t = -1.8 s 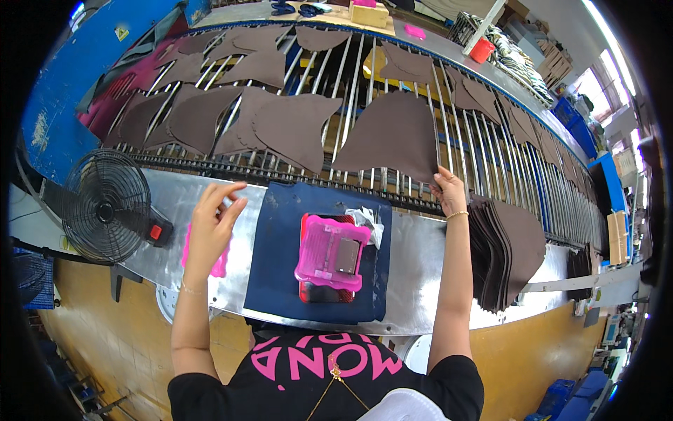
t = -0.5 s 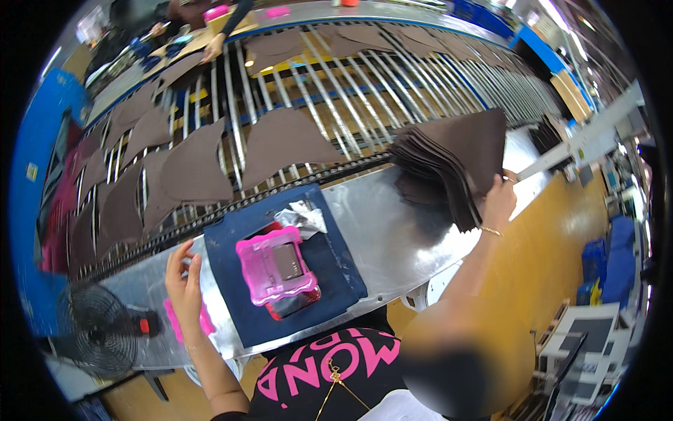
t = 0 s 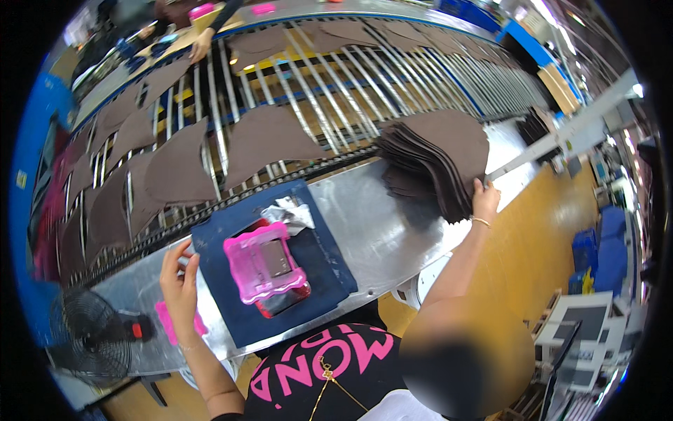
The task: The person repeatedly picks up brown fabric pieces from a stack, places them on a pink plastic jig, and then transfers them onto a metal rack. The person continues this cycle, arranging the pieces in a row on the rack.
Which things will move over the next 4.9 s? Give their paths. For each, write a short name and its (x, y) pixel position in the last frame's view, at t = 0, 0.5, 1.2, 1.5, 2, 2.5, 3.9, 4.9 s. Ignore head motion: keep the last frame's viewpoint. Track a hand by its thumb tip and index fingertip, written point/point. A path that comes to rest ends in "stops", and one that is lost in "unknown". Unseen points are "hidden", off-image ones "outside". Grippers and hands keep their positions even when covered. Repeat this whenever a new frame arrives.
brown fabric piece: (454, 145) (457, 144) (454, 138) (458, 136) (239, 131) (189, 193) (269, 114) (197, 168)
left hand: (196, 259)/(190, 242) (203, 253)/(196, 239) (206, 258)/(201, 247) (204, 261)/(200, 249) (196, 234)/(169, 211) (118, 284)/(119, 278) (154, 173)/(138, 153) (155, 276)/(137, 261)
right hand: (476, 181)/(487, 180) (474, 182)/(484, 184) (476, 171)/(490, 173) (477, 164)/(479, 163) (363, 157)/(367, 145) (278, 239)/(275, 239) (372, 112)/(380, 91) (319, 131)/(322, 134)

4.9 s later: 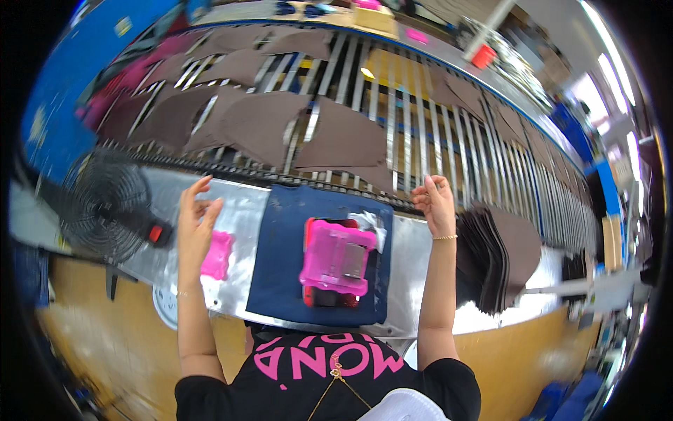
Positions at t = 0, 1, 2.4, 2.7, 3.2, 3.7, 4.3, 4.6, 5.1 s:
brown fabric piece: (518, 247) (539, 215) (420, 293) (496, 251) (407, 119) (345, 134) (327, 142) stops
brown fabric piece: hidden (516, 247) (516, 247) (516, 247) (516, 247) (516, 247) (523, 249) (532, 207) (369, 146)
left hand: (219, 203)/(209, 179) (267, 202)/(259, 169) (321, 243)/(328, 238) (416, 274)/(415, 253) (362, 113)/(363, 104) (320, 142)/(318, 134) (296, 154)/(283, 133) (322, 169)/(315, 141) (235, 173)/(239, 168)
right hand: (430, 176)/(429, 180) (543, 266)/(544, 261) (439, 296)/(438, 284) (525, 305)/(520, 302) (517, 276)/(528, 280) (513, 277)/(522, 289) (524, 282)/(529, 287) (544, 255)/(554, 248) (394, 245)/(404, 224)

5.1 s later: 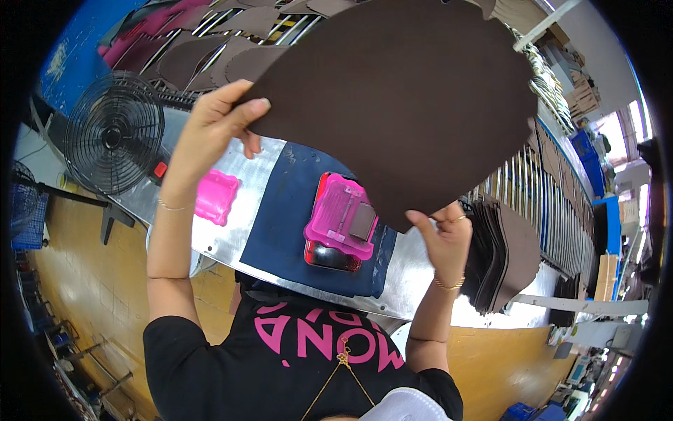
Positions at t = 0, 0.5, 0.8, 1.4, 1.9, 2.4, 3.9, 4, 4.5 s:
brown fabric piece: (405, 105) (370, 168) (388, 224) (497, 244) (427, 94) (359, 73) (331, 78) stops
brown fabric piece: (519, 250) (519, 250) (519, 250) (519, 250) (519, 250) (519, 250) (514, 258) (517, 251) (536, 241)
left hand: (263, 105)/(269, 102) (247, 133)/(248, 132) (316, 178)/(318, 172) (427, 187)/(423, 183) (463, 17)/(455, 13) (313, 71)/(312, 29) (281, 166)/(275, 133) (287, 167)/(280, 133) (295, 167)/(289, 132)
right hand: (408, 214)/(422, 195) (392, 229)/(395, 215) (421, 263)/(423, 259) (521, 294)/(524, 287) (459, 130)/(460, 122) (368, 97)/(368, 95) (507, 289)/(512, 300) (507, 287)/(510, 301) (533, 275)/(540, 272)

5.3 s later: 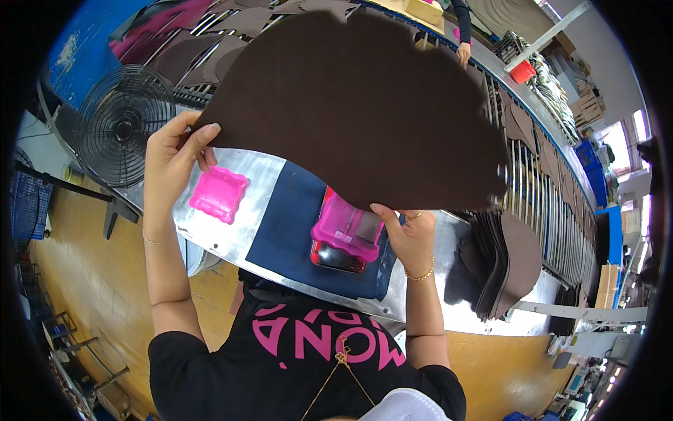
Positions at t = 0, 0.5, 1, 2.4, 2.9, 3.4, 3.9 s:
brown fabric piece: (357, 111) (366, 216) (502, 253) (322, 33) (320, 26) stops
left hand: (214, 129)/(216, 124) (297, 177)/(295, 174) (400, 233)/(400, 223) (290, 170)/(295, 157) (286, 161)/(289, 151) (265, 154)/(268, 148) (255, 173)/(257, 166)
right hand: (372, 208)/(381, 202) (416, 254)/(413, 245) (522, 306)/(522, 300) (357, 48)/(363, 41) (429, 103)/(429, 92) (508, 293)/(514, 304) (522, 291)/(531, 286)

